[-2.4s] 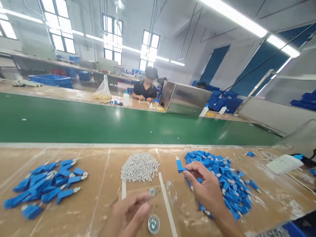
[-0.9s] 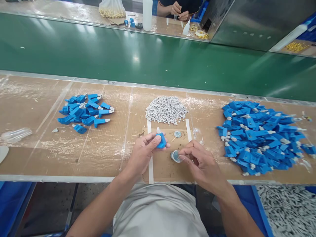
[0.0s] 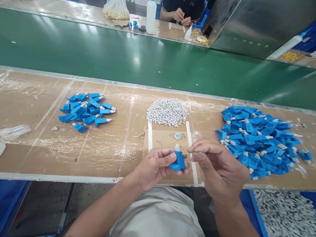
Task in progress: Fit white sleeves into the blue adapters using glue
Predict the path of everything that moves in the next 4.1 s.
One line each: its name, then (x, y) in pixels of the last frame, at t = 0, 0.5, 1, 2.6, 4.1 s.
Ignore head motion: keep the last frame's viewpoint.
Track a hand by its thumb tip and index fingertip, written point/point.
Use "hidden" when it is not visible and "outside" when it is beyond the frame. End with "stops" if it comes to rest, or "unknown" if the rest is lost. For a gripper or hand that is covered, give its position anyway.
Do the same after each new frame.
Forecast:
blue adapter with white tip: (178, 160) (177, 160) (167, 156) (155, 163) (165, 155)
left hand: (181, 154)/(186, 160) (180, 154)/(187, 161) (168, 152)/(175, 154) (145, 159)/(161, 157) (166, 150)/(170, 151)
right hand: (196, 153)/(195, 153) (192, 153)/(190, 154) (196, 152)/(194, 152) (156, 128)/(158, 131) (173, 150)/(169, 142)

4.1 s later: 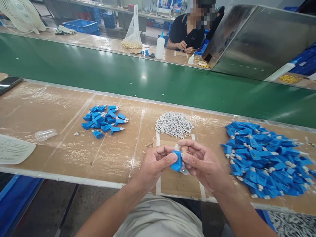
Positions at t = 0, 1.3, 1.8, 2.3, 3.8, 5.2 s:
blue adapter with white tip: (176, 160) hidden (80, 135) stops
blue adapter with white tip: hidden hidden hidden (219, 138) (171, 157) (183, 167)
thin wooden glue stick: hidden (183, 148) (183, 148) hidden (186, 167) (192, 162)
right hand: (183, 155)/(179, 149) (243, 141)/(241, 141) (226, 117)/(230, 114) (223, 129)/(220, 139) (190, 167)/(186, 170) (197, 165)/(197, 164)

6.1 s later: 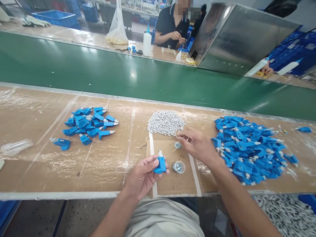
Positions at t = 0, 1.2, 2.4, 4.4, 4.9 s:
blue adapter with white tip: (160, 165) (160, 158) (176, 162) hidden hidden
small white sleeve: hidden (192, 129) (182, 156) hidden hidden
left hand: (159, 161)/(164, 160) (162, 160)/(161, 151) (177, 159)/(179, 152) unknown
right hand: (178, 137)/(176, 138) (196, 130)/(187, 132) (184, 157)/(183, 160) (203, 152)/(199, 149) unknown

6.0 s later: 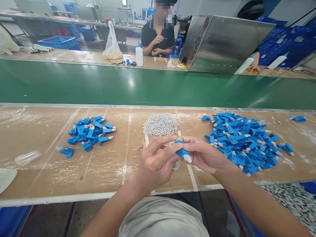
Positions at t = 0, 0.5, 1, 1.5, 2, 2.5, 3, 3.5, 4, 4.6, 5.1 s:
blue adapter with white tip: (182, 152) (170, 145) (170, 169) (156, 153) (150, 158) (155, 158) (170, 160) (169, 163) (170, 163) (169, 163) (162, 163)
thin wooden glue stick: hidden hidden hidden (177, 160) (176, 161) (174, 163) (183, 152) (176, 155) (174, 156) (173, 157) (178, 161)
left hand: (177, 156)/(186, 147) (174, 155)/(169, 155) (170, 163)/(172, 159) (156, 151)/(158, 150) (152, 151)/(153, 152) (154, 152)/(157, 154) (169, 155)/(175, 159) (169, 157)/(174, 163) (169, 158)/(175, 164) (169, 158)/(174, 163) (160, 158)/(166, 160)
right hand: (180, 145)/(178, 147) (173, 152)/(171, 146) (175, 162)/(167, 158) (178, 160)/(176, 158) unknown

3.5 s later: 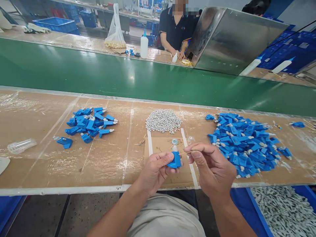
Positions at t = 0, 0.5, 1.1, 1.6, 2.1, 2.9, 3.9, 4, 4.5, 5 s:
blue adapter with white tip: (174, 159) (175, 160) (173, 160) (166, 159) (160, 157) (160, 157) (162, 156) (158, 154) (161, 153) (163, 154)
thin wooden glue stick: (186, 152) (184, 153) (182, 154) (185, 158) (178, 138) (170, 147) stops
small white sleeve: hidden hidden hidden hidden hidden hidden (174, 151) (169, 149) (172, 148) (168, 149)
left hand: (175, 154)/(179, 160) (174, 154)/(179, 161) (174, 154)/(178, 160) (164, 154)/(170, 156) (160, 152)/(164, 153) (160, 151)/(165, 154) (161, 151)/(166, 155) (161, 148)/(165, 149) (163, 148)/(169, 147) (163, 149)/(170, 147)
right hand: (194, 152)/(190, 150) (192, 151)/(188, 150) (187, 157)/(184, 156) (189, 159)/(187, 158) (182, 138)/(180, 139) (172, 131)/(171, 135) (174, 150)/(172, 148) (175, 150)/(174, 151) (175, 148)/(174, 147) (170, 150)/(168, 151)

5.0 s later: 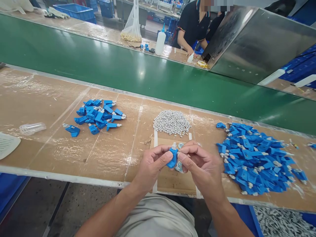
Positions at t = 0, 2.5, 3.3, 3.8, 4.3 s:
blue adapter with white tip: (221, 126) (221, 126) (221, 126) (219, 120) (205, 157)
left hand: (174, 152)/(180, 151) (51, 123)/(55, 120) unknown

